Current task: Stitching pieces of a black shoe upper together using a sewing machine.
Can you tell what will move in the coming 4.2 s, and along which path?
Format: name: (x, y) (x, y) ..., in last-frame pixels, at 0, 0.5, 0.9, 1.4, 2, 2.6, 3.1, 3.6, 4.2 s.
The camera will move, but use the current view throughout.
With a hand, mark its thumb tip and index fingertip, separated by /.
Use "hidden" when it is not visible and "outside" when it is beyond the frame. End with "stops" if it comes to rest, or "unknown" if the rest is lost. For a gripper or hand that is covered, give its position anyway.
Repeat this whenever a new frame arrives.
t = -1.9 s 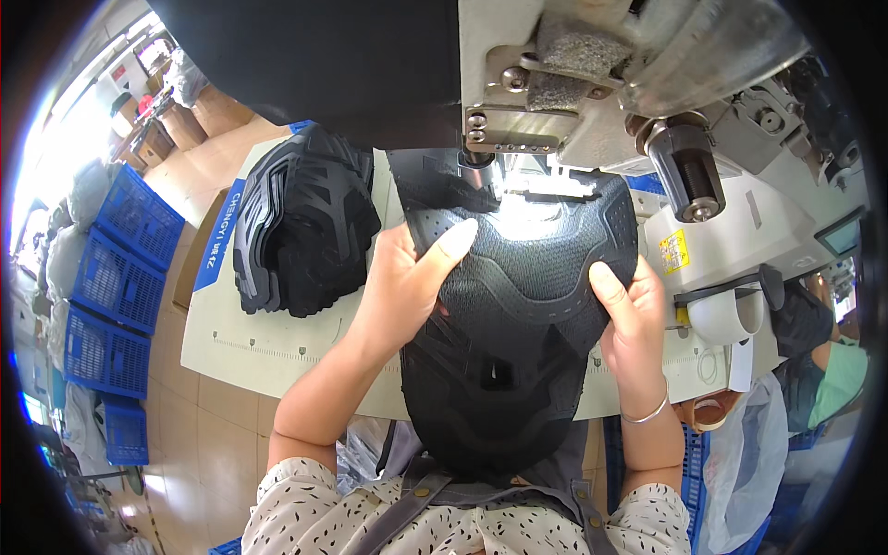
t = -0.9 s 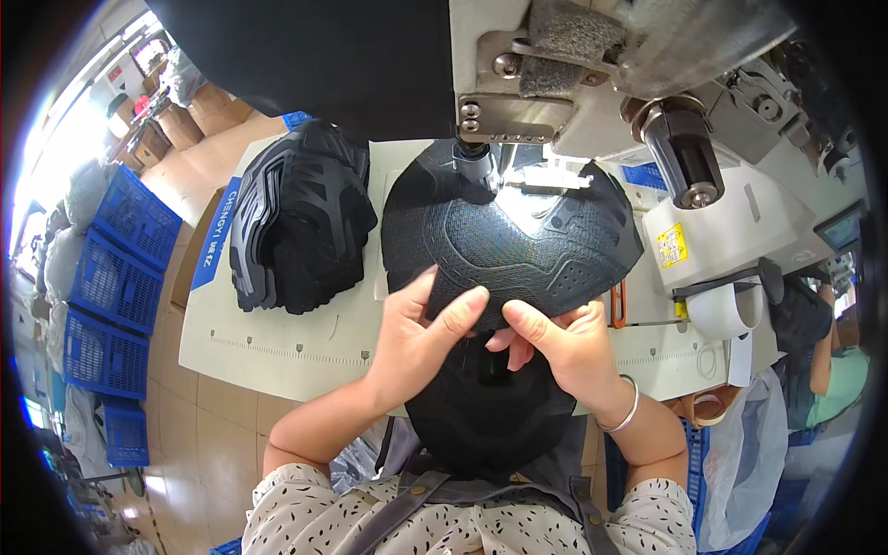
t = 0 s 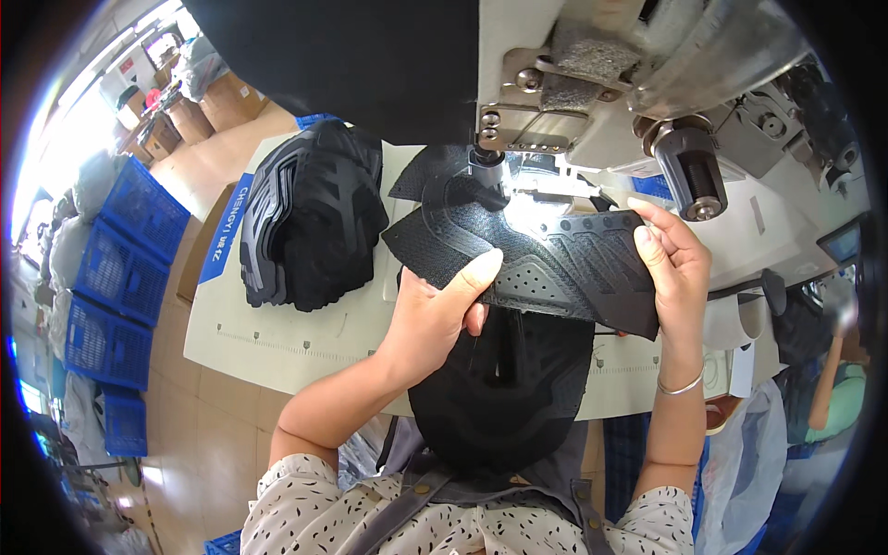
black shoe upper: (513, 250) (525, 248) (524, 248) (529, 261) (502, 270) (515, 256) (514, 222) (296, 196) (313, 202)
left hand: (490, 261)/(486, 284) (491, 253)/(487, 272) (482, 243)/(478, 260) (473, 236)/(480, 270) (447, 304)/(464, 303) (436, 259)/(444, 265) (439, 212)/(435, 251) (264, 202)/(268, 199) (243, 224)/(229, 214)
right hand: (639, 230)/(631, 206) (634, 226)/(629, 202) (629, 230)/(624, 204) (618, 281)/(617, 244) (613, 302)/(624, 257) (626, 274)/(629, 243) (625, 232)/(623, 205) (573, 193)/(566, 179) (588, 289)/(592, 263)

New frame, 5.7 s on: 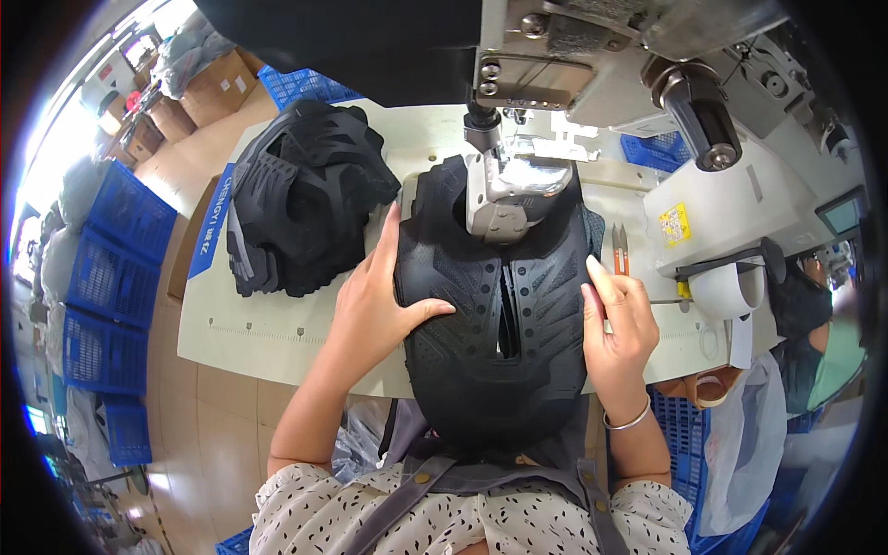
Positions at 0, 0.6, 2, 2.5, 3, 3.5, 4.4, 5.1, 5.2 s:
black shoe upper: (494, 305) (502, 306) (523, 273) (522, 258) (526, 221) (524, 214) (507, 229) (517, 223) (518, 220)
left hand: (446, 307)/(391, 211) (446, 323)/(372, 249) (488, 254)/(514, 229) (483, 255)/(496, 264) (477, 194)/(487, 185) (465, 187)/(480, 193) (495, 230)/(504, 230) (497, 220)/(495, 225) (496, 218)/(493, 221)
right hand: (589, 284)/(599, 255) (610, 265)/(620, 268) (622, 276)/(626, 221) (604, 281)/(602, 242) (595, 214)/(589, 191) (571, 237)/(561, 232) (502, 348)/(483, 357) (629, 193)/(625, 166) (628, 188)/(623, 162)

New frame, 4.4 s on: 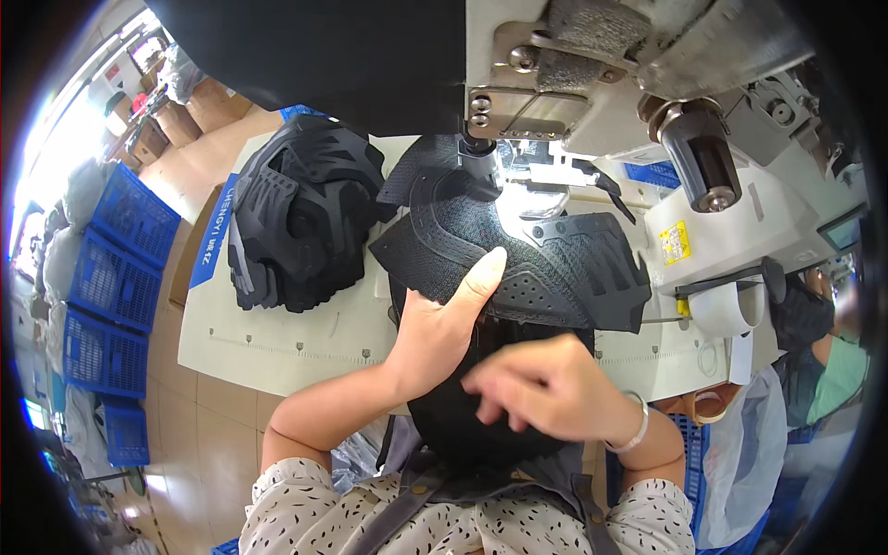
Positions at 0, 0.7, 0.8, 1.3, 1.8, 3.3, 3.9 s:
black shoe upper: (506, 250) (518, 245) (520, 241) (520, 242) (525, 264) (511, 283) (510, 218)
left hand: (493, 254)/(502, 253) (495, 244)/(494, 248) (495, 242)/(492, 244) (483, 228)/(482, 227) (478, 224)/(495, 240) (431, 302)/(438, 295) (428, 215)/(434, 236)
right hand: (498, 371)/(480, 378) (629, 214)/(627, 186) (628, 209)/(624, 183) (625, 222)/(621, 196) (604, 288)/(614, 245) (631, 296)/(632, 256) (625, 220)/(621, 189)

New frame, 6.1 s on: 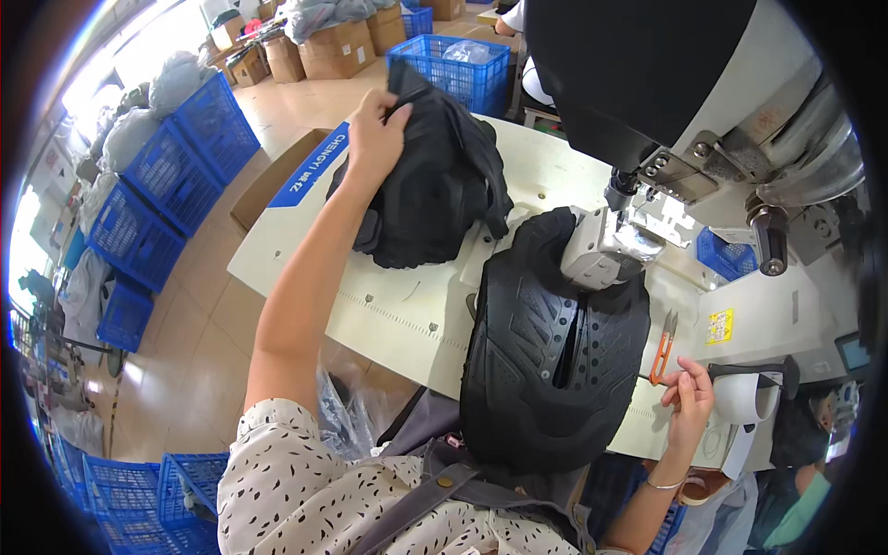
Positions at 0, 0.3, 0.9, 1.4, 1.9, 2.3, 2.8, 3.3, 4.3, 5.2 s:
black shoe upper: (433, 166) (426, 88) (418, 179) (429, 179) stops
black shoe upper: (555, 347) (555, 347) (555, 347) (555, 347) (568, 346) (581, 350) (600, 315) (606, 315) (617, 277) (614, 268)
left hand: (406, 107)/(397, 104) (370, 29)/(371, 22) (404, 180)/(388, 139) (529, 357)/(506, 279) (488, 348)/(485, 329) (528, 341)/(557, 327) (575, 298)/(592, 255) (584, 295)/(598, 283) (592, 218)/(595, 216) (581, 261)/(584, 269)
right hand: (687, 372)/(680, 361) (684, 379)/(678, 368) (630, 379)/(650, 353) (588, 390)/(643, 345) (624, 378)/(622, 347) (653, 364)/(650, 327) (667, 338)/(675, 302) (678, 347)/(684, 316) (675, 289)/(669, 272) (627, 315)/(615, 317)

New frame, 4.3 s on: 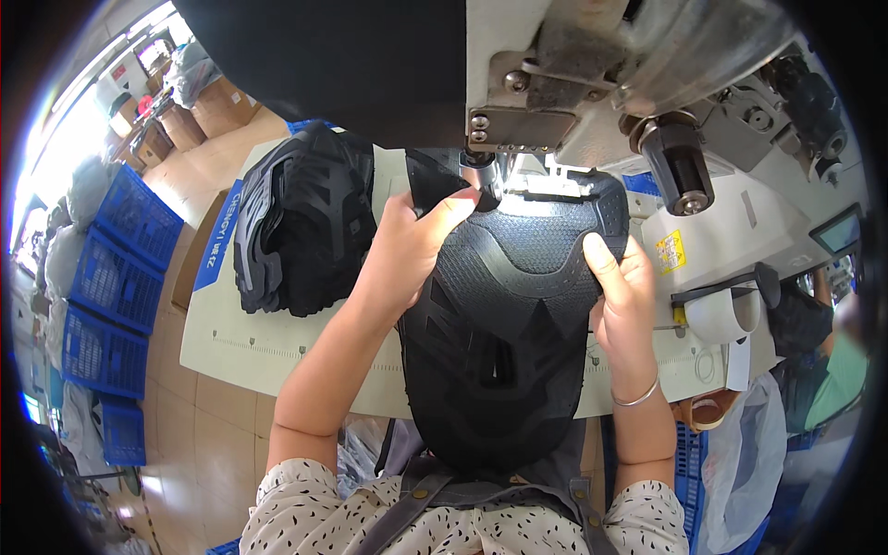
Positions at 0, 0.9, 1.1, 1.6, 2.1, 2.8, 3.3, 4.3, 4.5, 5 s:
black shoe upper: (522, 250) (514, 242) (509, 244) (500, 250) (514, 251) (511, 249) (519, 260) (510, 284) (508, 266) (504, 226)
left hand: (466, 200)/(474, 195) (465, 253)/(477, 257) (498, 290)/(507, 306) (496, 261)/(508, 260) (489, 239)/(493, 240) (479, 226)/(484, 227) (469, 224)/(480, 240) (431, 318)/(442, 313) (433, 284)/(439, 284) (430, 220)/(435, 237)
right hand: (592, 241)/(579, 224) (539, 292)/(528, 297) (511, 310)/(499, 313) (640, 238)/(634, 219) (617, 220)/(612, 196) (616, 227)/(612, 201) (613, 256)/(607, 222) (622, 329)/(622, 299) (622, 301)/(620, 276) (617, 244)/(614, 218)

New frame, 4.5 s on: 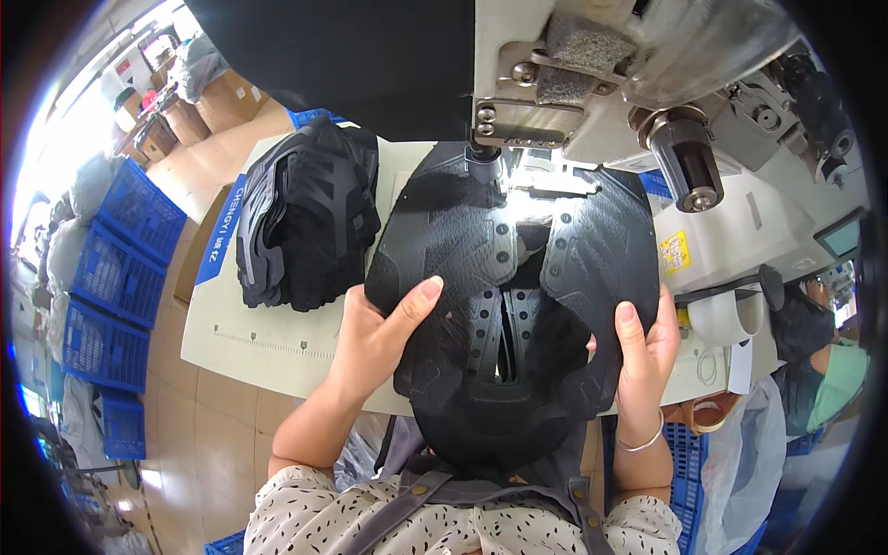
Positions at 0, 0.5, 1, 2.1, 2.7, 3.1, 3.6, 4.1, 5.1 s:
black shoe upper: (513, 264) (510, 223) (326, 172) (310, 213) stops
black shoe upper: (499, 354) (499, 354) (499, 354) (499, 354) (514, 345) (510, 336) (522, 302) (522, 292) (529, 245)
left hand: (437, 280)/(443, 281) (435, 216)/(440, 233) (334, 152)/(340, 142) (454, 332)/(412, 250) (420, 333)/(402, 344) (461, 331)/(491, 291) (474, 272)/(501, 239) (474, 302)/(483, 323) (469, 220)/(477, 233)
right hand: (628, 301)/(626, 276) (624, 243)/(620, 217) (576, 157)/(566, 147) (588, 271)/(593, 267) (591, 337)/(574, 319) (609, 316)/(594, 288) (611, 297)/(606, 252) (606, 314)/(607, 272) (580, 261)/(572, 250)

